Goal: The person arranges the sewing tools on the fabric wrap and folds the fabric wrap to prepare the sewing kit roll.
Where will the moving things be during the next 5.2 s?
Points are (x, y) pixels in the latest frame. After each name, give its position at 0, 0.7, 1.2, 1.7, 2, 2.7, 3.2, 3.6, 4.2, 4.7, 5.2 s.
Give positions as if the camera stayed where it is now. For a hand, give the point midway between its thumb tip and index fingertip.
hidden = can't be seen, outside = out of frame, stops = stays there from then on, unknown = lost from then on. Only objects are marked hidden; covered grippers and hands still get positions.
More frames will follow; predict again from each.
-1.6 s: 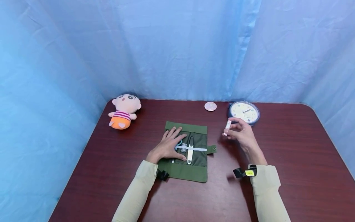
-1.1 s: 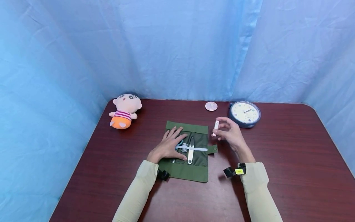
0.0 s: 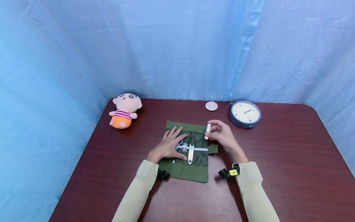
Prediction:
small white rectangular needle case: (207, 131) (200, 133) (201, 138) (202, 140) stops
left hand: (190, 145) (192, 144) (196, 146) (199, 147) (199, 149) (199, 149) (199, 149) (199, 149) (199, 149) (200, 149) (192, 143)
right hand: (209, 128) (202, 130) (202, 135) (203, 136) (204, 136) (205, 137) (205, 140) (205, 141) (204, 141) (203, 141) (205, 138)

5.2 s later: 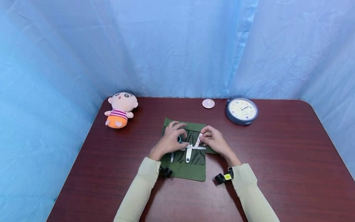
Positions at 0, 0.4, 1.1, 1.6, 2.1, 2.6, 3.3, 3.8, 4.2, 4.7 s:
left hand: (189, 141) (174, 135) (174, 142) (173, 144) unknown

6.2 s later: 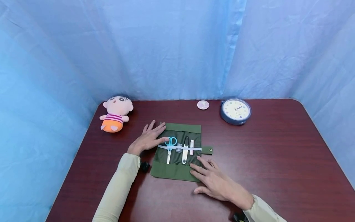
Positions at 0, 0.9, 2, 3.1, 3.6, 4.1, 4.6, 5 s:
small white rectangular needle case: (192, 147) (194, 144) (196, 136) (191, 129) stops
green fabric sewing kit wrap: (179, 152) (182, 151) (189, 147) (192, 142) stops
right hand: (194, 179) (203, 176) (217, 154) (211, 131) (211, 131) (211, 136) (214, 160) (217, 157)

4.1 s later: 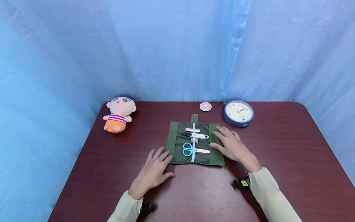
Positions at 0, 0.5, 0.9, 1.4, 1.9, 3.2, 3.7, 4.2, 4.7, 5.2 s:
left hand: (176, 164) (173, 160) (171, 158) (173, 151) (173, 148) (174, 147) (173, 151) (173, 150) stops
right hand: (214, 138) (216, 162) (219, 159) (221, 155) (221, 152) (220, 153) (221, 155) (222, 154) (222, 151) (223, 146)

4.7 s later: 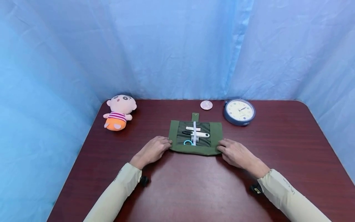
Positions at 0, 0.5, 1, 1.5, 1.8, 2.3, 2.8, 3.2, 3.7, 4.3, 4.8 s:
green fabric sewing kit wrap: (195, 138) (195, 140) (196, 147) stops
left hand: (173, 146) (171, 147) (173, 145) (173, 144) (173, 143) (173, 142) (173, 143) (173, 143) (174, 142) (197, 145) (197, 147)
right hand: (222, 150) (224, 145) (224, 144) (224, 141) (223, 141) (224, 140) (220, 137) (213, 140) (208, 146) unknown

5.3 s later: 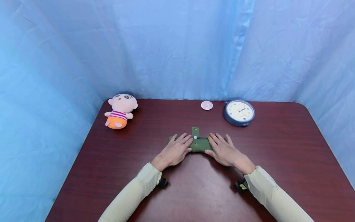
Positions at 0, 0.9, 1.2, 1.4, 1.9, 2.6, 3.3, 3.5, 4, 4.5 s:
right hand: (209, 143) (199, 131) (199, 131) (199, 132) (198, 138) (199, 142) (197, 149) stops

